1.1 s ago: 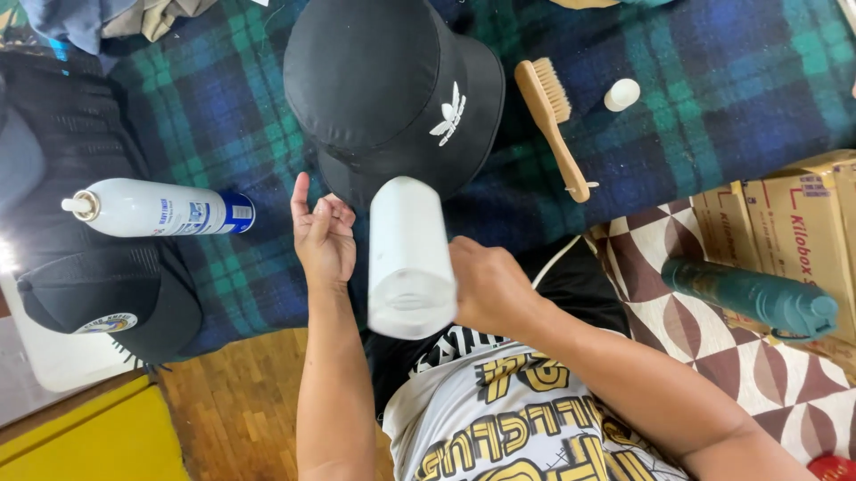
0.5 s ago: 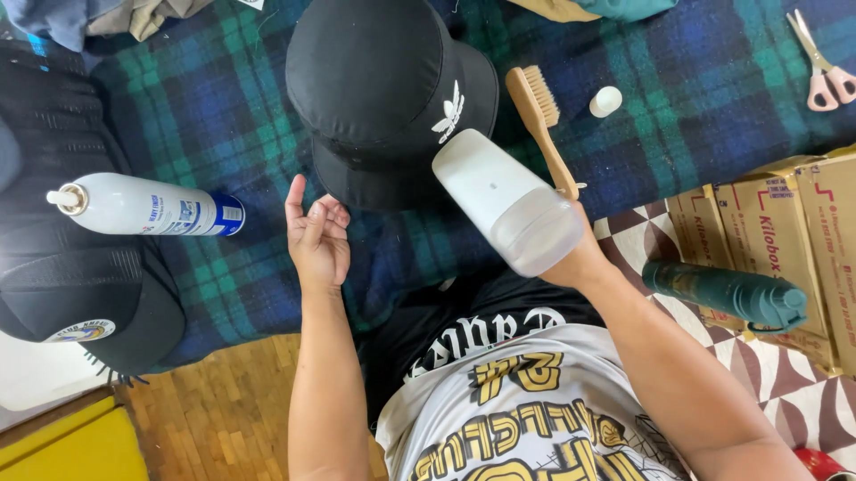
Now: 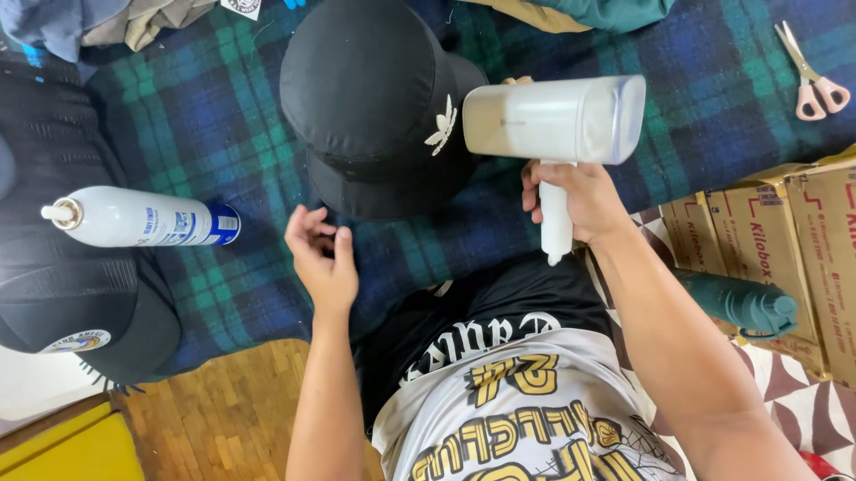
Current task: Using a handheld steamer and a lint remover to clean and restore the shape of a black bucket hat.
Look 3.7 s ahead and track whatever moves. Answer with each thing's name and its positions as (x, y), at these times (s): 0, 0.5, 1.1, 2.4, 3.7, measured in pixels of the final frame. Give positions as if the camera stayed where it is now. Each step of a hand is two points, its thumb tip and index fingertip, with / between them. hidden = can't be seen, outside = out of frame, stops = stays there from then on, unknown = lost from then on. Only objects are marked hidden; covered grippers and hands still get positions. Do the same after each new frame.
white handheld steamer: (552, 127) (575, 143) (708, 96) (673, 92) (673, 92)
left hand: (345, 228)/(303, 207) (389, 242)/(361, 229) (379, 243)/(364, 227) (293, 164)/(314, 155) (304, 157)/(317, 147)
right hand: (535, 164)/(531, 177) (578, 179)/(552, 201) (689, 151)/(674, 152) (441, 62)/(437, 59) (447, 24)/(439, 25)

